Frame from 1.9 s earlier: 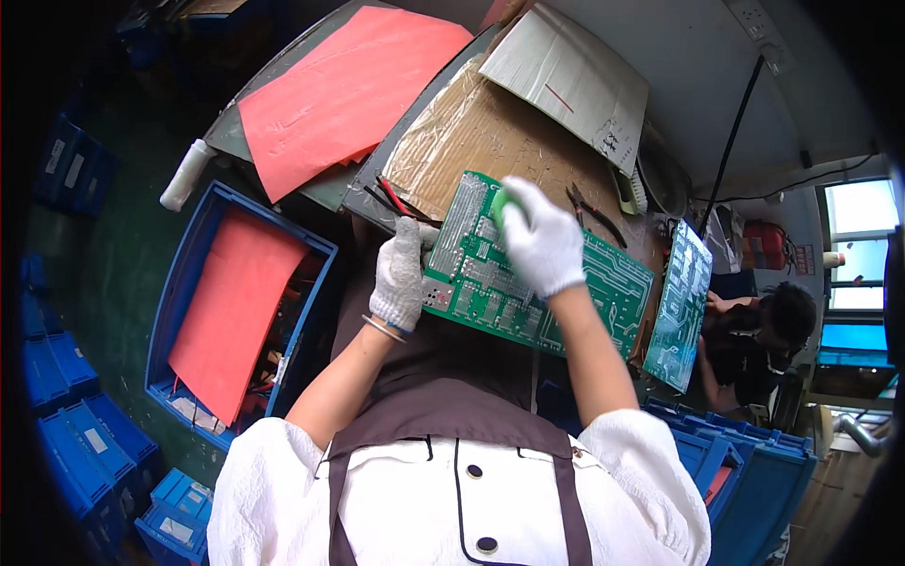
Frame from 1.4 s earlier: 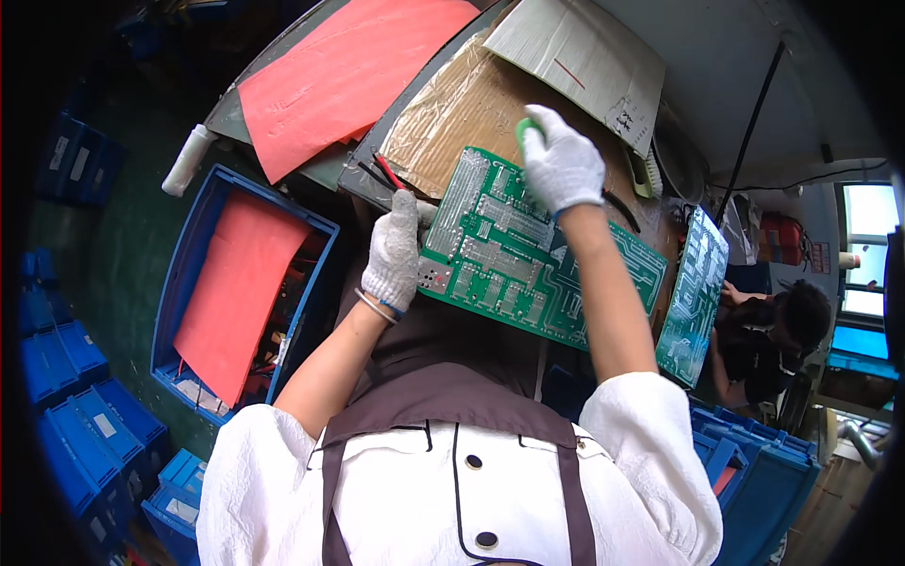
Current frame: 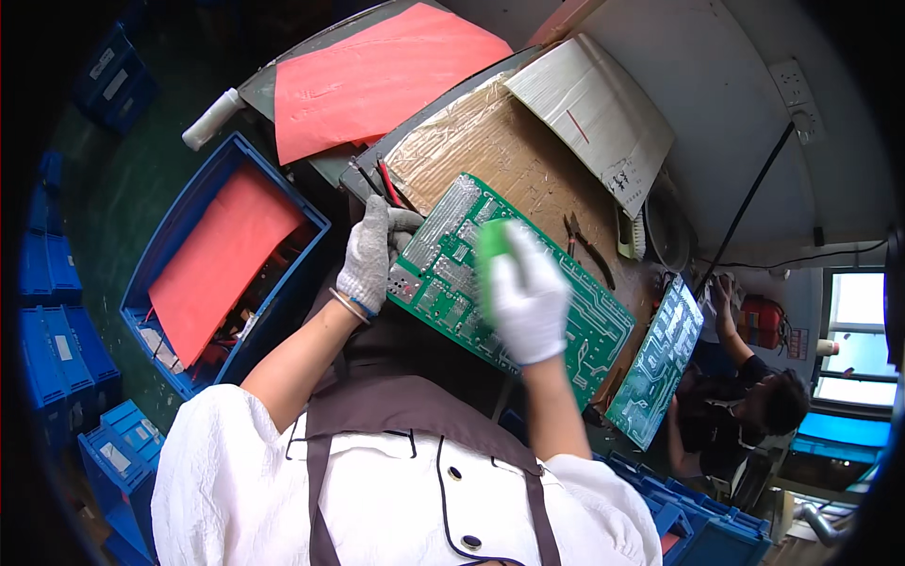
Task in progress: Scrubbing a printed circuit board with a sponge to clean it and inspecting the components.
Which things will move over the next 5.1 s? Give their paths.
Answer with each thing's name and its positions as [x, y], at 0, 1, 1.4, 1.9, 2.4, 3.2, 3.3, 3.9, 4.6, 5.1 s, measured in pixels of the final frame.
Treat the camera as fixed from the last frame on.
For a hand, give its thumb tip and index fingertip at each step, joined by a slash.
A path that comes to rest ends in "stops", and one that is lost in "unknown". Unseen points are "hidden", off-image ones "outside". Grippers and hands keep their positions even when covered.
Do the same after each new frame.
green scrubbing brush: [495, 259] [419, 280] [445, 272] [440, 285] [440, 276] [555, 229] [587, 254] [563, 381] [600, 385] [655, 323]
left hand: [374, 199]/[417, 230] [388, 196]/[425, 224] [383, 193]/[428, 222] [387, 195]/[429, 230] [390, 199]/[433, 231] [387, 197]/[417, 227] [383, 197]/[413, 226] [405, 215]/[411, 220] [406, 217]/[409, 222] [413, 215]/[414, 222]
right hand: [523, 248]/[536, 215] [432, 282]/[436, 248] [436, 289]/[439, 255] [447, 308]/[438, 275] [455, 307]/[436, 274] [562, 224]/[569, 204] [595, 242]/[602, 224] [566, 383]/[582, 361] [602, 383]/[619, 366] [653, 321]/[661, 305]

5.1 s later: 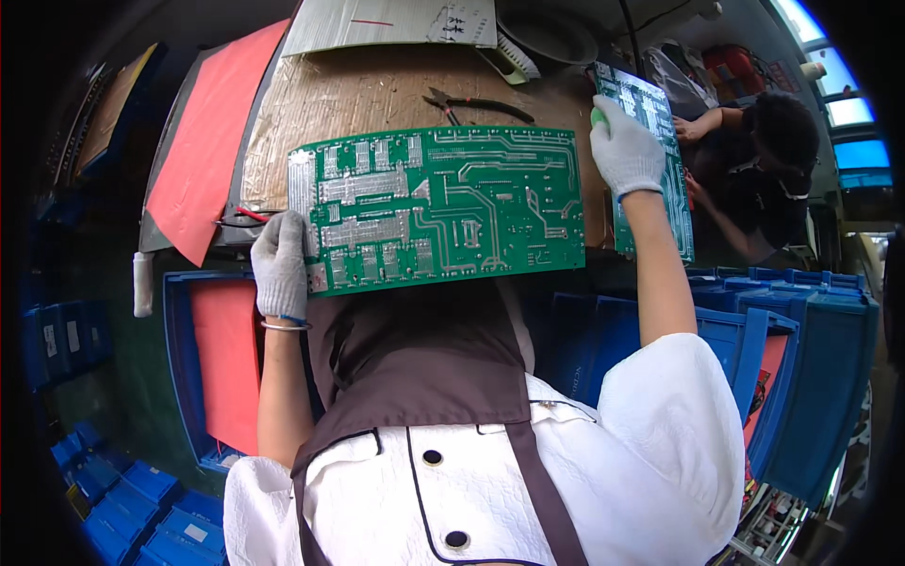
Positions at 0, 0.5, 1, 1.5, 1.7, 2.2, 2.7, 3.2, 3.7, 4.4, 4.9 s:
green scrubbing brush: [600, 122] [557, 110] [512, 258] [507, 258] [544, 224] [504, 221] [500, 226] [518, 228] [437, 218] [461, 207] [493, 208]
right hand: [594, 121]/[592, 100] [563, 125]/[552, 85] [517, 272]/[501, 252] [515, 269]/[500, 249] [550, 258]/[517, 240] [522, 256]/[486, 250] [521, 264]/[482, 253] [537, 248]/[501, 223] [462, 206]/[459, 178] [460, 205]/[468, 175] [497, 203]/[504, 175]

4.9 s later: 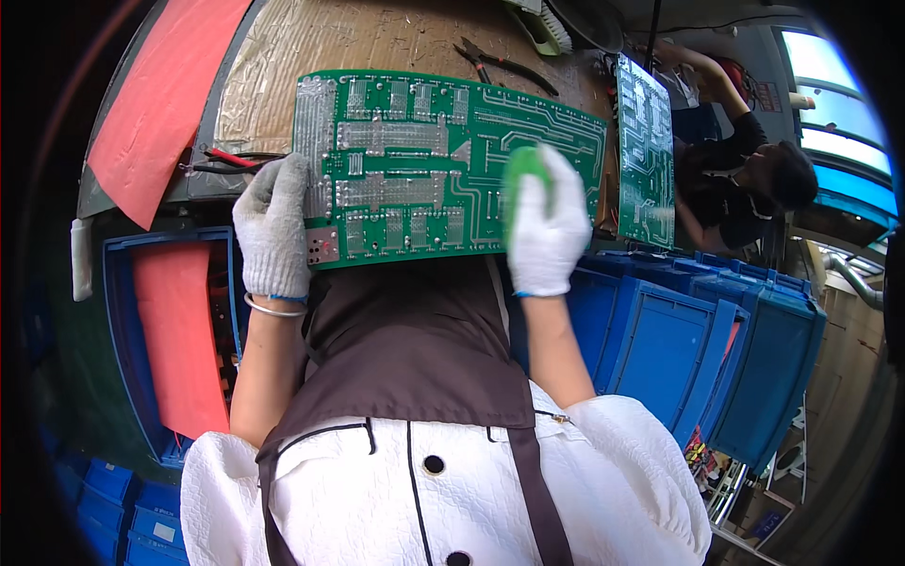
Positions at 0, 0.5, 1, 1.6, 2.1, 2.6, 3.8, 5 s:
green scrubbing brush: [526, 181] [545, 184] [565, 149] [525, 144] [518, 140] [533, 142] [444, 161] [454, 198]
left hand: [293, 161]/[303, 164] [290, 162]/[300, 165] [284, 160]/[293, 162] [283, 163]/[291, 162] [286, 161]/[293, 158] [286, 159]/[291, 155] [285, 160]/[298, 162] [256, 142]/[316, 155]
right hand: [531, 177]/[543, 150] [549, 180]/[559, 155] [549, 195]/[548, 163] [511, 215]/[507, 173] [511, 211]/[507, 176] [516, 214]/[518, 173] [470, 182]/[461, 178] [438, 240]/[423, 231]

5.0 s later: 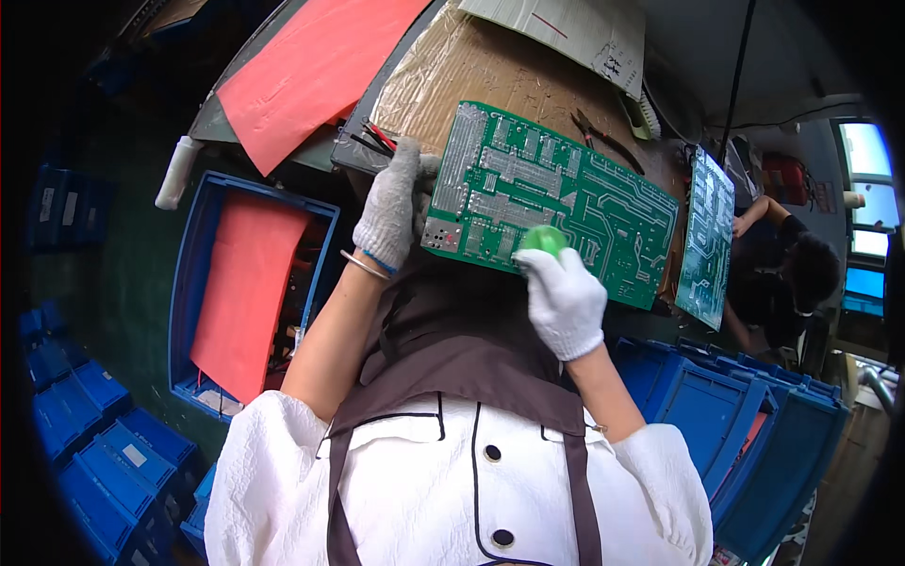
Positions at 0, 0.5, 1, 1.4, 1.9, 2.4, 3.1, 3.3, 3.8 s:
green scrubbing brush: [543, 245] [573, 96] [526, 59] stops
large green circuit board: [553, 207] [563, 217] [549, 212] [202, 381] [223, 362] [263, 317] [294, 288] stops
pink foam sheet: [308, 71] [308, 71] [308, 71] [308, 71] [308, 71] [308, 71] [308, 71] [308, 71] [311, 52]
left hand: [401, 143]/[444, 173] [421, 182]/[429, 174] [437, 243]/[423, 199] [174, 452]/[174, 373] [220, 435]/[241, 431] [235, 362]/[248, 360] [242, 144]/[238, 174] [269, 142]/[266, 156] [247, 144]/[213, 166]
right hand: [530, 270]/[522, 259] [586, 146]/[575, 106] [674, 231]/[674, 217] [417, 193]/[414, 135] [252, 194]/[277, 241] [261, 210]/[293, 244] [404, 307]/[411, 288] [476, 304]/[477, 293] [458, 334]/[456, 310]

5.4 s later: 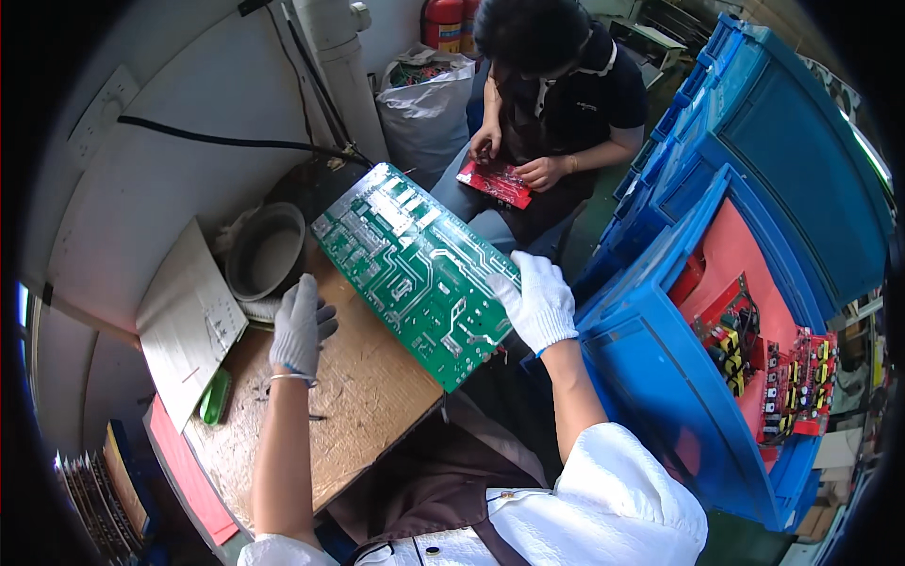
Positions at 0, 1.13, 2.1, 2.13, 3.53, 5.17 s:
large green circuit board: [417, 272] [381, 283] [319, 474] [318, 475] [332, 451] [329, 493]
left hand: [303, 281]/[311, 284] [221, 296]/[280, 271] [299, 556]/[291, 528] [297, 557]/[291, 527] [263, 555]/[275, 526] [248, 547]/[261, 525]
right hand: [488, 279]/[512, 260] [512, 314]/[514, 287] [284, 427]/[302, 399] [284, 423]/[300, 397] [313, 346]/[314, 329] [534, 195]/[526, 209]

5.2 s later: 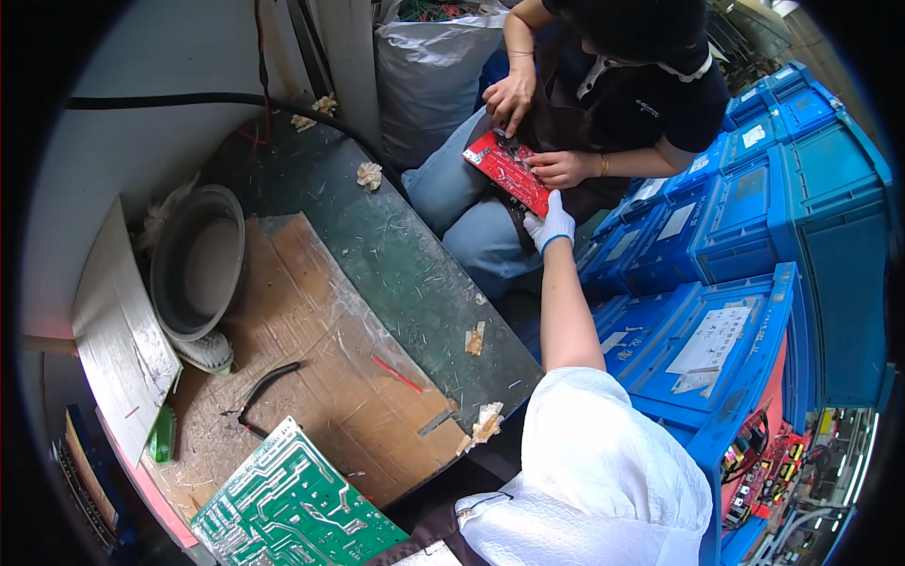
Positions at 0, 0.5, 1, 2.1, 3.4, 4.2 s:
left hand: outside/[232, 559] outside outside/[223, 565] unknown
right hand: [547, 189]/[532, 202] [555, 181]/[530, 193] [562, 212]/[543, 221] [550, 193]/[553, 189] [548, 199]/[547, 191] [545, 201]/[552, 195]

